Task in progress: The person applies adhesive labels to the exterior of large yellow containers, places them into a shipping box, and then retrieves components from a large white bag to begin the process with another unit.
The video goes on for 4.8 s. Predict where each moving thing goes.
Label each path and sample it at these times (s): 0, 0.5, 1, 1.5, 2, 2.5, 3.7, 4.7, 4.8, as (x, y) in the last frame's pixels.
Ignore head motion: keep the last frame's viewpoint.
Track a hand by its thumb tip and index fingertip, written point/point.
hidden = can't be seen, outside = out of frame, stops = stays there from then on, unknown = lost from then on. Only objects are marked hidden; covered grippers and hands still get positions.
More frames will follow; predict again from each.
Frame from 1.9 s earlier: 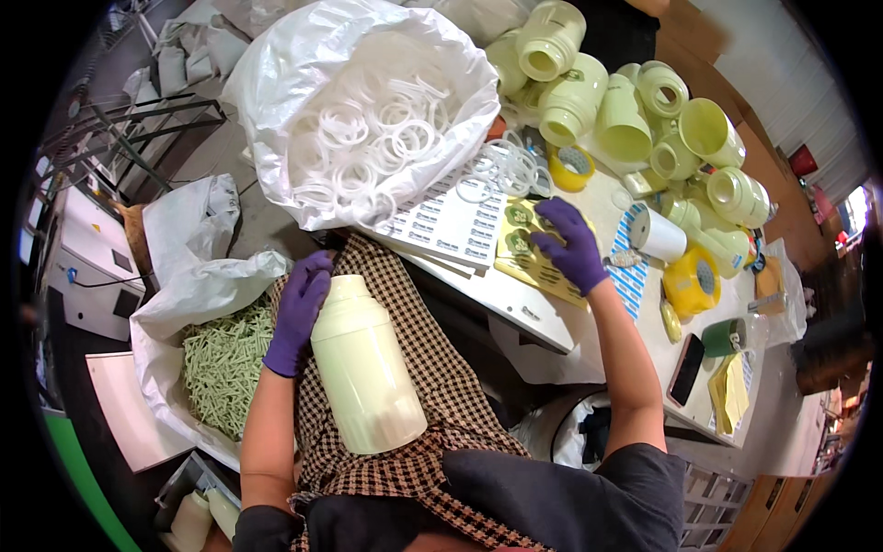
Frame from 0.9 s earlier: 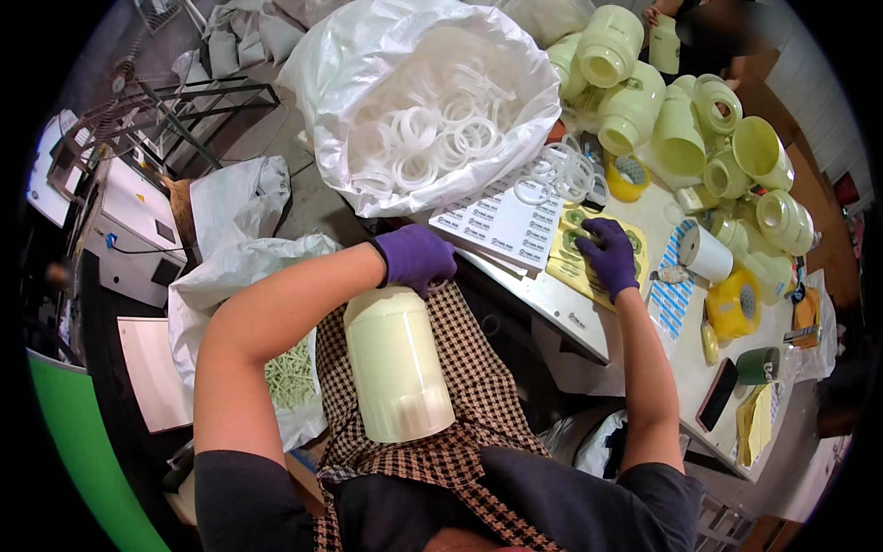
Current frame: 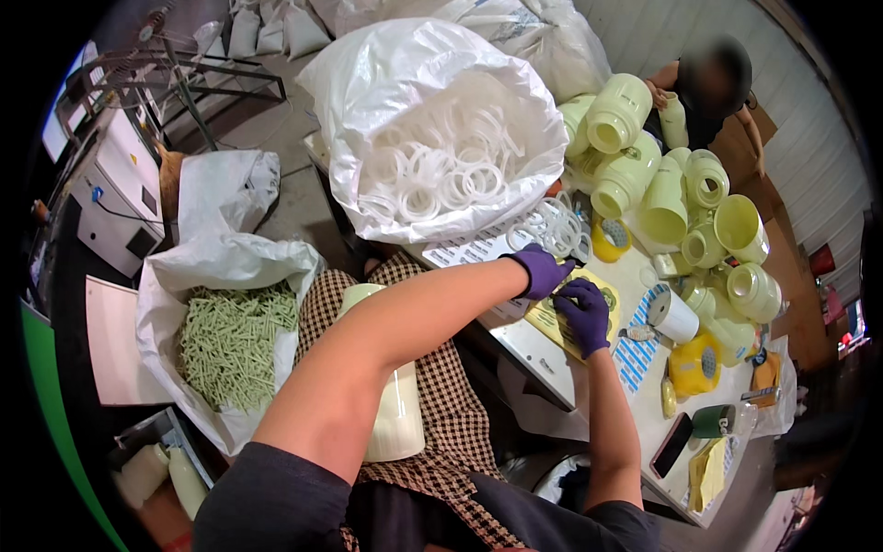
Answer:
pale yellow thermos shell: (390, 393) (390, 393) (312, 411) (318, 405) (351, 399) (380, 390) stops
round green sticker: (561, 301) (483, 397) (382, 414) (384, 414) (388, 403) hidden hidden hidden hidden
left hand: (544, 285)/(572, 262) (413, 273)/(384, 260) (314, 321)/(326, 296) (320, 319)/(331, 297) (324, 313)/(324, 315) (386, 290)/(375, 288) (467, 294)/(483, 288) stops
right hand: (559, 303)/(563, 295) (493, 385)/(489, 381) (385, 396)/(382, 393) (384, 397)/(382, 392) (401, 389)/(417, 352) (635, 338)/(636, 319) (510, 306)/(508, 295) (501, 314)/(503, 303) (501, 315)/(503, 304)

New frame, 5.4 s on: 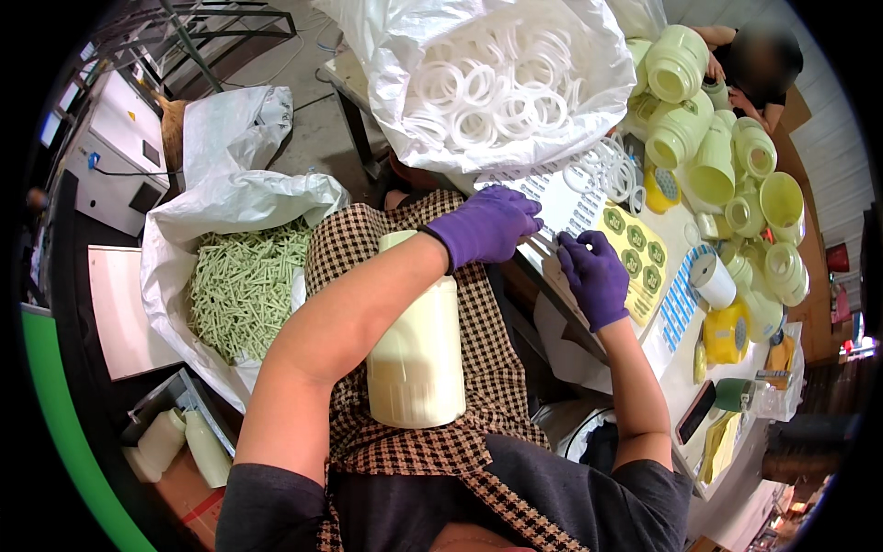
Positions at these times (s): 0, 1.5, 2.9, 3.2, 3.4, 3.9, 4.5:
pale yellow thermos shell: (207, 448) (207, 448) (207, 448) (207, 448) (207, 448) (210, 394) (284, 368)
small black logo label: (555, 239) (428, 313) hidden hidden hidden hidden hidden
left hand: (517, 235)/(536, 227) (412, 312)/(398, 244) (301, 351)/(299, 334) (258, 504)/(261, 503) (223, 483)/(231, 481) (248, 448)/(234, 443) (318, 388)/(236, 327)
right hand: (564, 254)/(562, 238) (461, 330)/(424, 320) unknown

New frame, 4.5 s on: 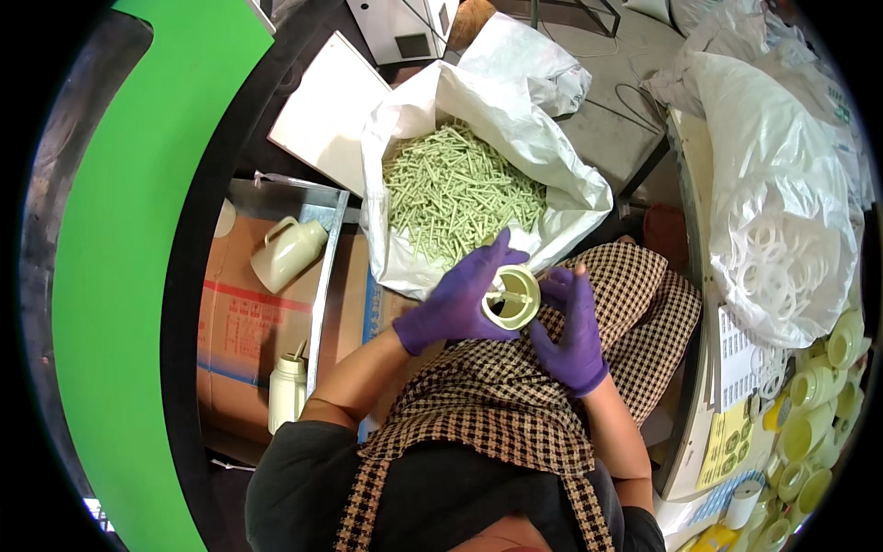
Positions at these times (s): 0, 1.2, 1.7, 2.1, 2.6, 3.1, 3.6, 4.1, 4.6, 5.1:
pale yellow thermos shell: (510, 297) (503, 230) (534, 290) (509, 267) (534, 274) (603, 318) (608, 335) (602, 339) (571, 280) (610, 358)
white plastic ring: hidden (767, 367) (576, 331) hidden hidden hidden hidden hidden hidden hidden
blue barcode sticker: hidden hidden hidden hidden hidden (690, 504) (706, 467) (667, 320) hidden hidden
left hand: (516, 335)/(511, 233) (518, 268)/(511, 200) (547, 331)/(551, 243) (554, 336)/(576, 276) (548, 326)/(575, 289) (544, 394)/(562, 410) (558, 400)/(578, 415) (559, 388)/(580, 411) (517, 277)/(497, 194) (659, 300)/(663, 260)
right hand: (543, 314)/(574, 264) (752, 379)/(759, 368) (568, 359)/(573, 331) (546, 318)/(539, 307) (530, 354)/(535, 331) (682, 509)/(696, 509) (705, 471)/(709, 471) (675, 317)/(673, 323) (691, 350)/(707, 328) (602, 408)/(634, 383)

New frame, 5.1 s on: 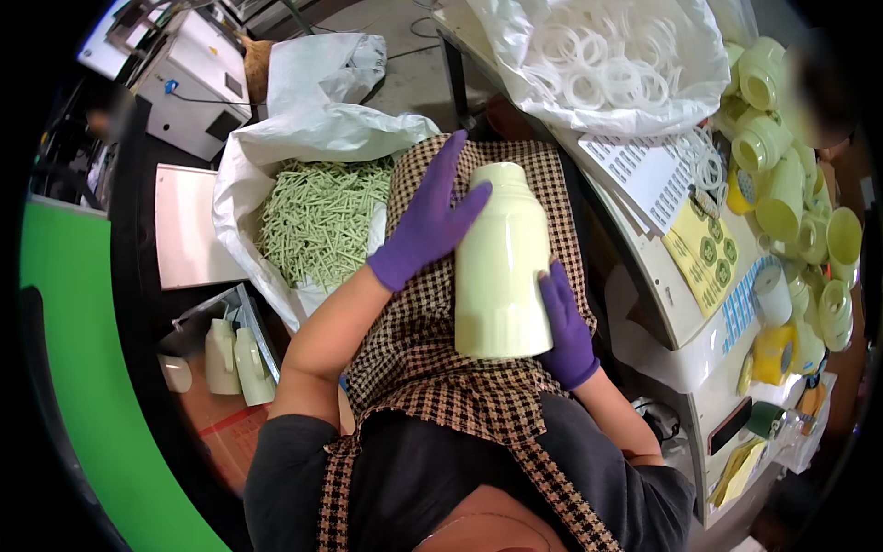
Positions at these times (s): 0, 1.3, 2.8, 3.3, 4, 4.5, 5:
pale yellow thermos shell: (502, 265) (490, 245) (501, 271) (501, 271) (496, 282) stops
small black logo label: hidden hidden hidden (659, 212) (529, 266) (511, 267) (507, 277)
left hand: (486, 185)/(471, 146) (502, 363)/(515, 346) (621, 234)/(647, 220) (621, 237)/(639, 226) (495, 176)/(510, 165) (519, 182)/(526, 167) (503, 190)/(521, 176)
right hand: (529, 314)/(534, 273) (520, 319)/(517, 271) (670, 242)/(671, 220) (660, 219)/(665, 206) (541, 295)/(534, 266) (528, 297)/(514, 268) (651, 259)/(653, 217)

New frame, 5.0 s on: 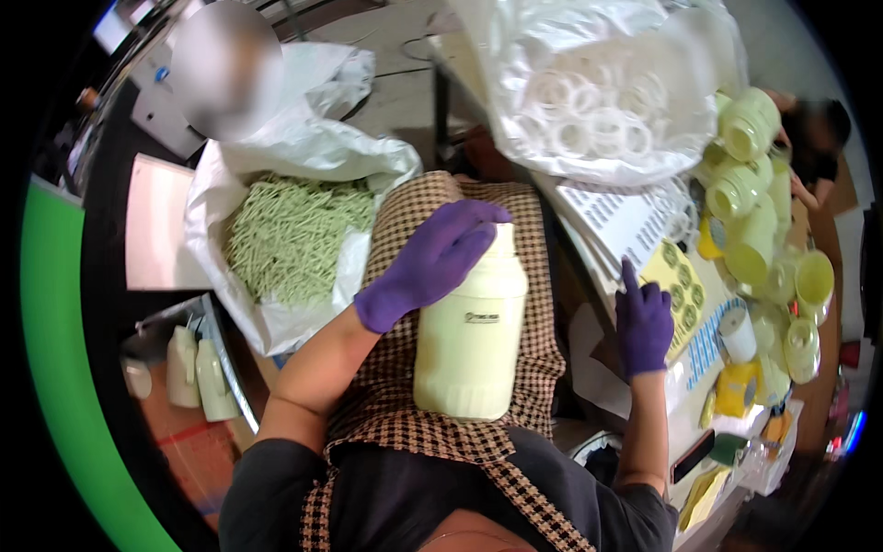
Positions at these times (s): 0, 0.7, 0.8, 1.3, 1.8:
pale yellow thermos shell: (472, 324) (797, 207) (809, 210) (793, 196) (770, 178)
left hand: (483, 233)/(502, 220) (402, 240)/(420, 227) (357, 248)/(370, 237) (321, 285)/(308, 240) (354, 276)/(340, 229)
right hand: (619, 301)/(624, 262) (779, 264)/(785, 248) (796, 262)/(795, 243) (502, 301)/(507, 290) (486, 309)/(492, 307)

